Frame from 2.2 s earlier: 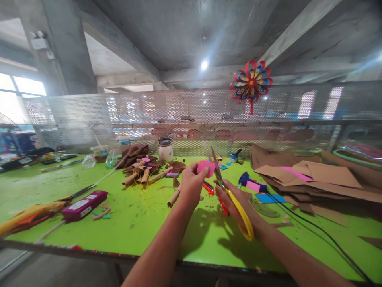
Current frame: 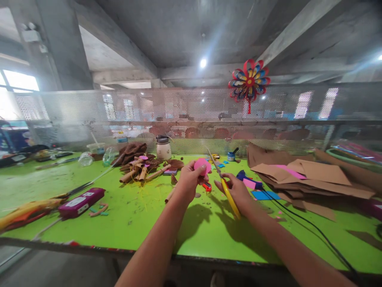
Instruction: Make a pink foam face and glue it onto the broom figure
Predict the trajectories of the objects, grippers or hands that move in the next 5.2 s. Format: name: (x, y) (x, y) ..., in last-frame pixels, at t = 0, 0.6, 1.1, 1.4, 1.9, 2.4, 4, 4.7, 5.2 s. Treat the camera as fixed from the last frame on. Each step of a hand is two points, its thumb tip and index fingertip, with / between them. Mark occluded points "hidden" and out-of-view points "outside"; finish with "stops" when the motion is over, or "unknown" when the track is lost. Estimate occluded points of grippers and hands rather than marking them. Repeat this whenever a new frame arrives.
small pink foam piece: (203, 167) (207, 175) (210, 183) (213, 186) (214, 186) (217, 182) (226, 220) (225, 222) (228, 221)
scissors with yellow and red handles: (221, 178) (229, 185) (232, 194) stops
left hand: (207, 166)/(205, 166) (202, 165)/(207, 172) (204, 161)/(216, 181) (209, 163)/(221, 185) (212, 176)/(214, 179) (218, 192)/(220, 178) (228, 232)/(226, 217) (227, 235)/(221, 223) (224, 220)/(221, 220)
right hand: (214, 182)/(218, 178) (231, 190)/(231, 181) (221, 177)/(221, 184) (215, 185)/(219, 190) (217, 186)/(220, 190) (219, 183)/(223, 188) (233, 176)/(233, 181) unknown

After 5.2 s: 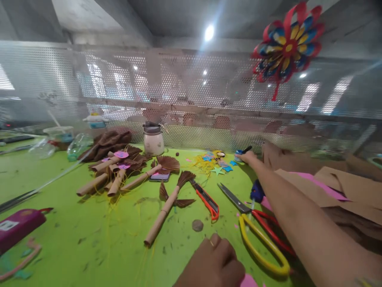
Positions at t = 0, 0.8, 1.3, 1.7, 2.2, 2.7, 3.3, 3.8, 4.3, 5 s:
small pink foam piece: (248, 282) outside outside outside outside outside outside outside stops
small blue paint jar: (242, 168) (239, 216) (242, 250) (240, 238) (244, 242) (249, 252) stops
black and blue marker pen: (251, 160) (255, 194) (251, 218) (256, 215) (254, 219) (316, 227) (286, 258) (293, 270) (293, 282) (295, 282)
left hand: (241, 279)/(236, 278) outside (213, 241)/(214, 244) (240, 246)/(232, 197) (245, 249)/(235, 197) (232, 231)/(226, 192) outside outside outside outside

